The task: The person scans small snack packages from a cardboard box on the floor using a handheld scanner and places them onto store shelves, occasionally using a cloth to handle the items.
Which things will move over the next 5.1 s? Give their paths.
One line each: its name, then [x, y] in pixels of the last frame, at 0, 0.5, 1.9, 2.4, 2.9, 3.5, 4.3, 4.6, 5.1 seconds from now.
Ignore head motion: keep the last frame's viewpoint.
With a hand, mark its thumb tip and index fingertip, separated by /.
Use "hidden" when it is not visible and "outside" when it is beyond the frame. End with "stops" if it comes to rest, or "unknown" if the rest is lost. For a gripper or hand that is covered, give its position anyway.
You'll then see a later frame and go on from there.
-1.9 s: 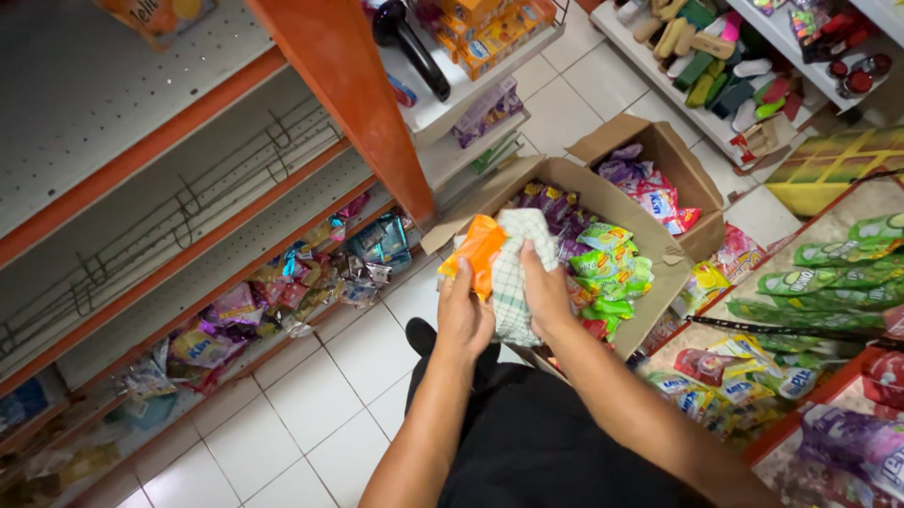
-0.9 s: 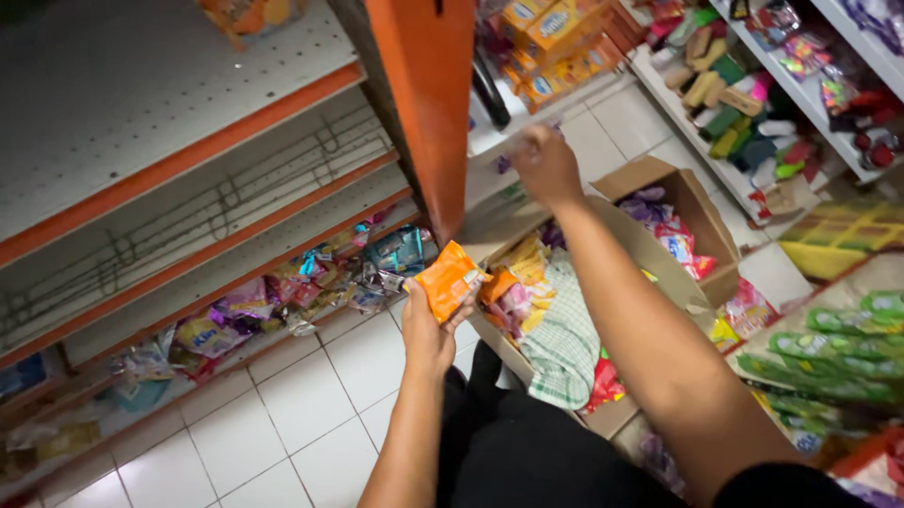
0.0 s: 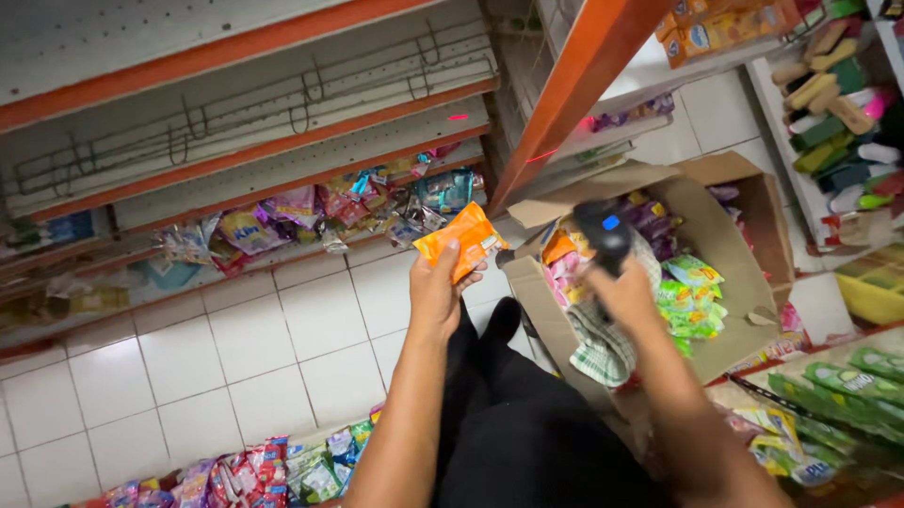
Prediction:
orange Jelita packet: [462, 240] [413, 258] [440, 231] [432, 208] [452, 158] outside outside outside outside
black handheld barcode scanner: [606, 240] [440, 324] [656, 22] [630, 8] outside stops
left hand: [452, 243]/[461, 235] [388, 268]/[394, 257] [398, 213]/[466, 196] [361, 199]/[455, 162] [430, 149]/[443, 139] outside outside outside [500, 232]/[493, 225]
right hand: [580, 270]/[588, 268] [445, 355]/[449, 341] [630, 10]/outside outside [569, 142]/[562, 133] outside outside [440, 140]/[437, 122] [617, 287]/[616, 289]

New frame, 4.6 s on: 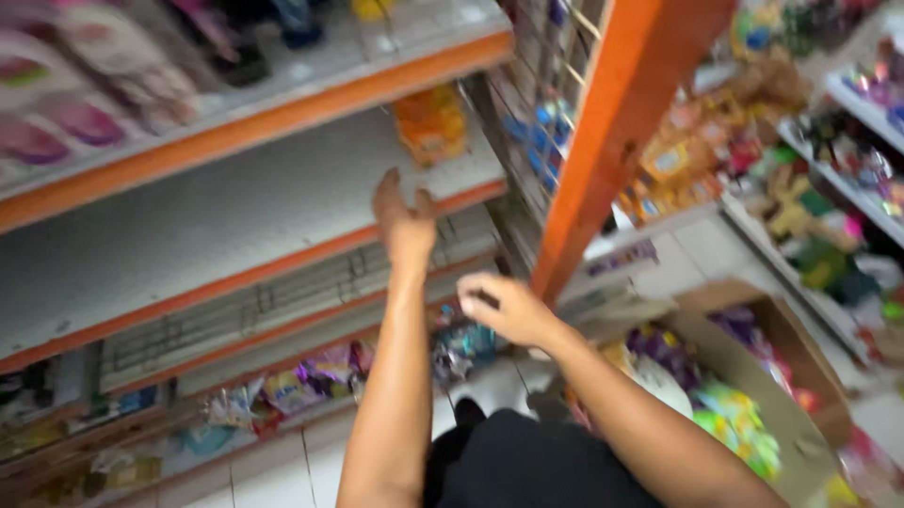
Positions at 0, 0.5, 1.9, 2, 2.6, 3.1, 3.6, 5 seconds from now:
orange Jelita packet: hidden hidden hidden hidden hidden [652, 386] [679, 385] hidden
white and green checked cloth: [660, 385] [660, 385] [769, 417] [767, 422] [782, 390] [743, 381] [741, 378] [748, 324]
left hand: [417, 188]/[393, 169] [533, 379]/[526, 373] [620, 404]/[606, 393] [617, 408]/[607, 393] [643, 391]/[640, 394] [673, 420]/[673, 417] [664, 396]/[662, 393] [616, 333]/[633, 319]
right hand: [473, 309]/[469, 295] [663, 427]/[663, 429] [701, 489]/[709, 493] [701, 490]/[709, 493] [715, 441]/[721, 427] [662, 390]/[650, 369] [687, 370]/[673, 371] [665, 394]/[653, 368]

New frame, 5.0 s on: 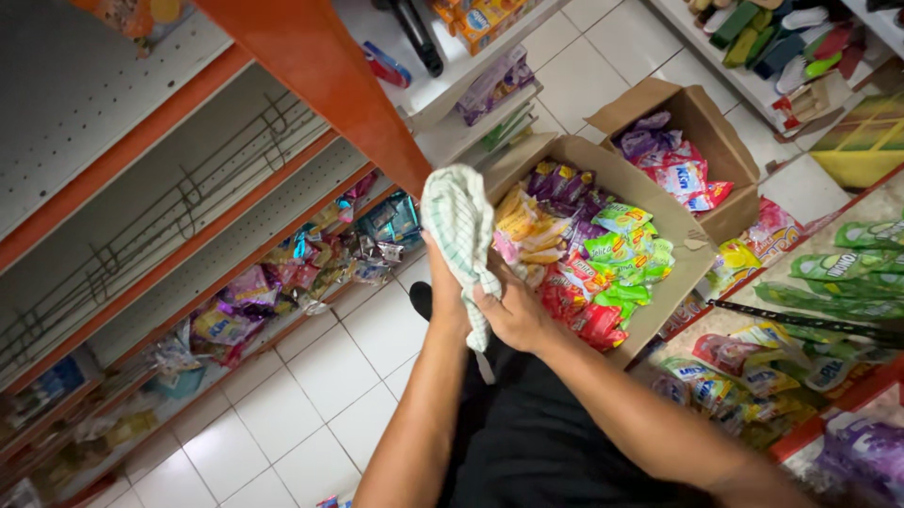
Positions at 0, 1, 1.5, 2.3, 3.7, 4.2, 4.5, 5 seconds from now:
orange Jelita packet: hidden [476, 269] [465, 287] [384, 289] [374, 285] [386, 297] [394, 297] [405, 308]
white and green checked cloth: [460, 240] [480, 259] [534, 303] [521, 308] stops
black handheld barcode scanner: [417, 31] [417, 31] [417, 31] [445, 37] [470, 295] [473, 96] [429, 16] [428, 28]
left hand: [426, 234]/[457, 206] [455, 261]/[488, 240] [424, 267]/[464, 256] [359, 292]/[367, 270] [373, 292]/[361, 272] [376, 294]/[371, 278] [380, 296]/[395, 287] [371, 291]/[418, 291]
right hand: [481, 289]/[473, 261] [486, 245]/[495, 228] [531, 258]/[550, 242] [408, 53]/[411, 29] [449, 343]/[452, 337] [459, 139]/[466, 124] [418, 54]/[415, 15] [406, 46]/[407, 19]

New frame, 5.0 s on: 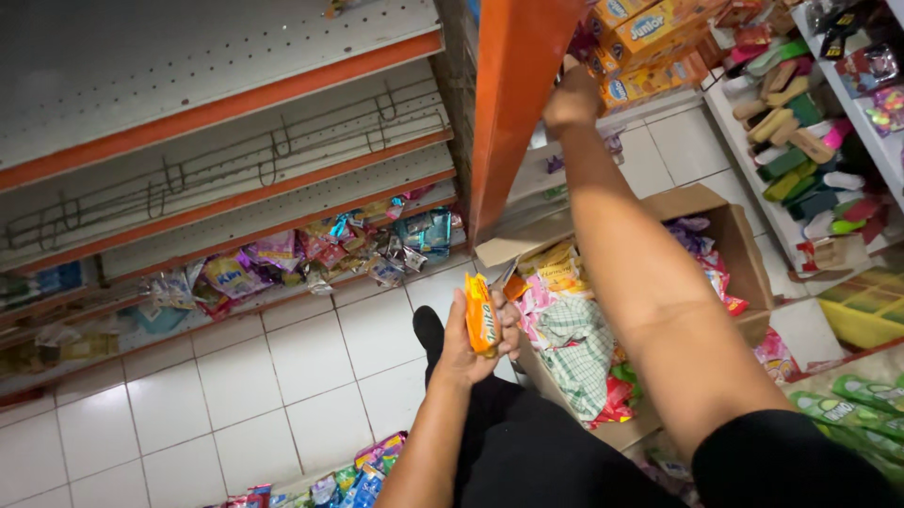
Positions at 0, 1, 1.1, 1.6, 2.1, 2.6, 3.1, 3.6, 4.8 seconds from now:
orange Jelita packet: [482, 315] [526, 304] [529, 303] [541, 313] [526, 291] [533, 312] [490, 272] [372, 138] outside
white and green checked cloth: [579, 353] [602, 343] [609, 335] [582, 314] [560, 341] [613, 357] hidden hidden hidden
black handheld barcode scanner: [567, 83] [554, 98] stops
left hand: [455, 288]/[500, 303] [530, 295]/[531, 288] [532, 293]/[533, 286] [557, 300]/[569, 300] [508, 275]/[526, 278] [551, 329]/[540, 287] [464, 297]/[460, 269] [332, 166]/[326, 150] outside
right hand: [547, 88]/[556, 66] [610, 341]/[618, 329] [630, 328]/[632, 314] [573, 293]/[578, 295] [540, 338]/[536, 327] [592, 318]/[594, 298] [503, 268]/[502, 252] [378, 162]/[390, 130] outside

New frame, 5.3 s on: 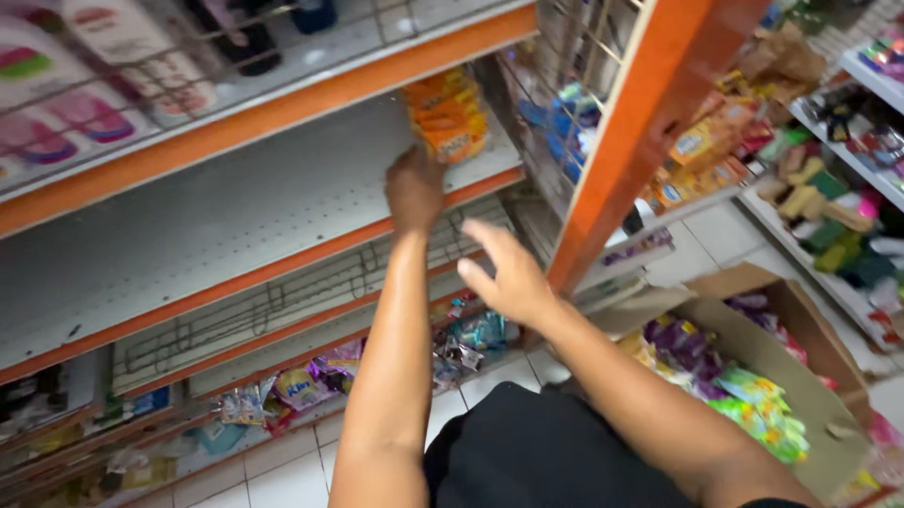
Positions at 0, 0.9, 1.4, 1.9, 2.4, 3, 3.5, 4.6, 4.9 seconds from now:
orange Jelita packet: hidden hidden hidden hidden [682, 392] [694, 389] [702, 407] [677, 403] [686, 413]
white and green checked cloth: hidden [693, 420] [798, 454] [765, 455] [801, 411] [824, 356] [761, 402] [768, 359] [798, 354]
left hand: [444, 155]/[427, 148] [614, 366]/[608, 362] [642, 417]/[631, 405] [644, 426]/[632, 414] [668, 379]/[672, 383] [694, 382]/[700, 383] [680, 383]/[691, 394] [650, 362]/[672, 345] [672, 366]/[688, 345]
right hand: [468, 269]/[473, 230] [690, 445]/[709, 437] [786, 462]/[775, 467] [757, 460]/[750, 469] [771, 428]/[759, 423] [763, 394]/[756, 393] [709, 390]/[699, 394] [713, 404]/[701, 391] [722, 399]/[705, 373]

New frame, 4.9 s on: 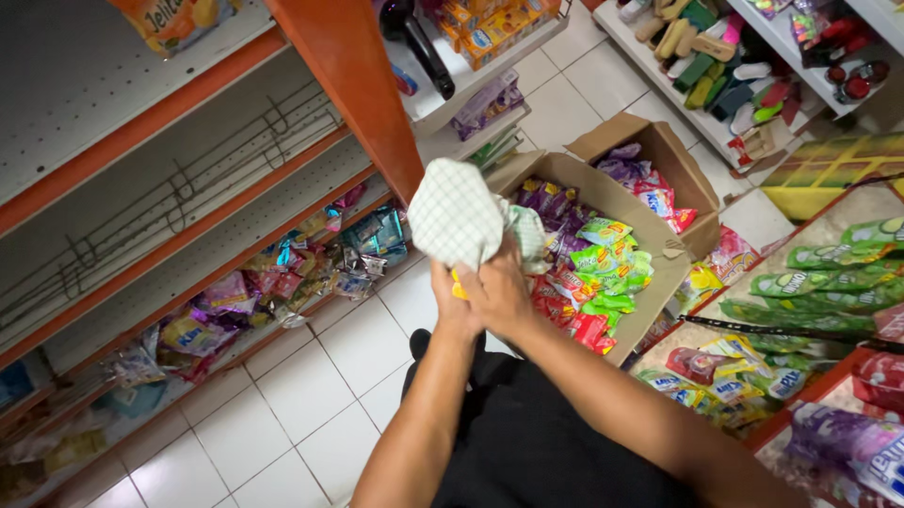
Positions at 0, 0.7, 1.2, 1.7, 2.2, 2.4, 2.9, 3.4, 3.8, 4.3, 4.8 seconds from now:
orange Jelita packet: [459, 284] [467, 297] [467, 284] [406, 250] [367, 252] [384, 270] [398, 297] [394, 316] [384, 340] [370, 329] [290, 270]
white and green checked cloth: [466, 219] [454, 246] [570, 280] [522, 276] stops
black handheld barcode scanner: [418, 45] [418, 45] [418, 45] [416, 25] [469, 88] [504, 198] [469, 284] [458, 283] [524, 273] [514, 296] hidden
left hand: [439, 244]/[462, 217] [404, 255]/[438, 223] [458, 272]/[467, 264] [396, 250]/[400, 233] [348, 236]/[363, 233] [364, 240]/[381, 250] [374, 251]/[382, 270] [361, 281]/[383, 296] [360, 324]/[378, 321] [335, 308]/[362, 300] [218, 272]/[260, 226]
right hand: [459, 269]/[452, 246] [475, 276]/[467, 273] [567, 227]/[582, 215] [410, 51]/[430, 24] [469, 139]/[481, 107] [503, 224]/[504, 208] [484, 319]/[469, 291] [472, 319]/[459, 286] [519, 291]/[531, 283] [513, 295]/[522, 274] [318, 279]/[316, 259]

